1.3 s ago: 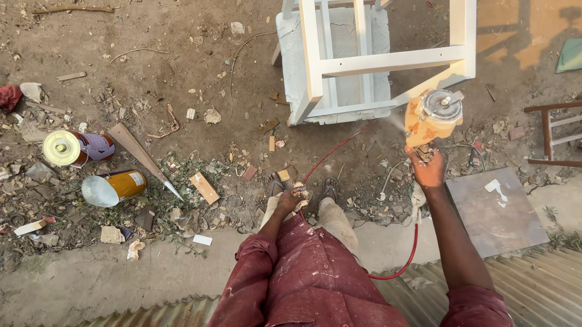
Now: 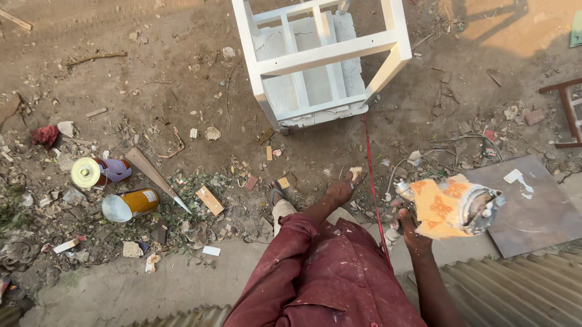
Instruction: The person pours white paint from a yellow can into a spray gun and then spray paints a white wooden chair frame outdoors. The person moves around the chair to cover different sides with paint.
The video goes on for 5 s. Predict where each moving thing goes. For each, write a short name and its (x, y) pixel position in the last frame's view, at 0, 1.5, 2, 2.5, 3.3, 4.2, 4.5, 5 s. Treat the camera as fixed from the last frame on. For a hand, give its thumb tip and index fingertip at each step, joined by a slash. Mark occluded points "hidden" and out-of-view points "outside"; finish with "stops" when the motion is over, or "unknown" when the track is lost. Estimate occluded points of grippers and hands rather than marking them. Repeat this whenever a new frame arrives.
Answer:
spray gun with cloth-wrapped cup: (436, 209) (483, 235) (478, 212) (501, 257) hidden outside (504, 195) (393, 190)
red air hose: (375, 195) (399, 166) (413, 182) (407, 172) (387, 228) (383, 196) (324, 202) (306, 192)
left hand: (347, 188)/(364, 171) (463, 223)/(463, 208) (450, 252)/(462, 240) (434, 233)/(438, 228) (361, 195)/(357, 192) (352, 205)/(346, 207) (292, 214)/(291, 213) (288, 216)/(285, 223)
right hand: (401, 208)/(399, 202) (464, 227)/(487, 221) (456, 253)/(451, 226) (457, 223)/(457, 213) (578, 246)/(557, 218) (565, 238)/(560, 221) (462, 198)/(464, 187) (385, 190)/(391, 183)

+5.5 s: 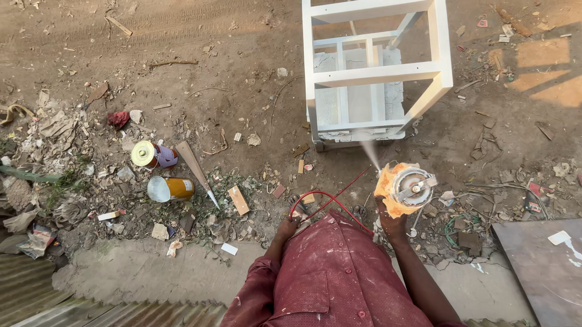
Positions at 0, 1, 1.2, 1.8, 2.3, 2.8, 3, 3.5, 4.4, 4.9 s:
spray gun with cloth-wrapped cup: (400, 191) (415, 177) (388, 172) (492, 138) (396, 109) (452, 143) (429, 123) (419, 114) (397, 125) (407, 132)
red air hose: (316, 192) (318, 188) (314, 184) (344, 201) (329, 192) (318, 183) (319, 187) (332, 203) (331, 210) (335, 210)
left hand: (304, 213)/(300, 225) (305, 211)/(301, 219) (304, 211)/(301, 220) (319, 213)/(312, 212) (308, 207)/(303, 211) (311, 211)/(309, 217) (317, 215)/(317, 224) (324, 226)/(323, 229) (322, 229)/(319, 233) (327, 228)/(323, 234)
right hand: (384, 206)/(381, 195) (386, 190)/(384, 181) (372, 190)/(366, 181) (449, 158)/(456, 162) (374, 142)/(376, 144) (412, 152)/(414, 142) (400, 147)/(405, 140) (400, 142)/(403, 145) (384, 151)/(388, 153) (393, 159)/(397, 162)

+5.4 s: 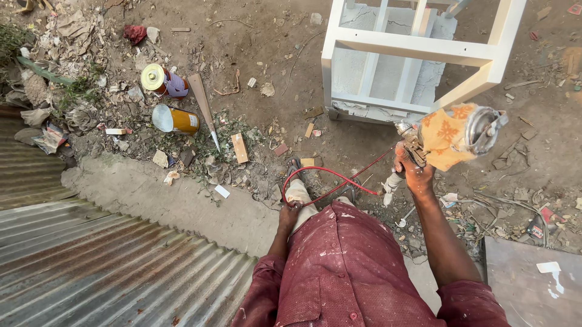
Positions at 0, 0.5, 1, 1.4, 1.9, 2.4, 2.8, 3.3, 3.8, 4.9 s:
spray gun with cloth-wrapped cup: (441, 139) (382, 157) (352, 144) (354, 178) (318, 179) (300, 151) (310, 178) (398, 188) (354, 178) (353, 157)
red air hose: (314, 168) (302, 171) (297, 174) (304, 166) (298, 163) (296, 174) (290, 169) (309, 173) (303, 167) (284, 151)
left hand: (302, 200)/(299, 201) (295, 199)/(295, 202) (289, 203)/(283, 203) (287, 193)/(284, 194) (282, 188)/(280, 185) (282, 194)/(280, 190) (280, 188)/(279, 185) (281, 188)/(280, 185) (282, 180)/(281, 177) (259, 147)/(262, 143)
right hand: (399, 153)/(407, 141) (356, 169)/(360, 168) (339, 160)/(345, 156) (337, 186)/(342, 180) (316, 184)/(320, 175) (306, 167)/(316, 157) (313, 189)/(319, 177) (371, 188)/(381, 189) (336, 187)/(342, 185) (327, 166)/(331, 163)

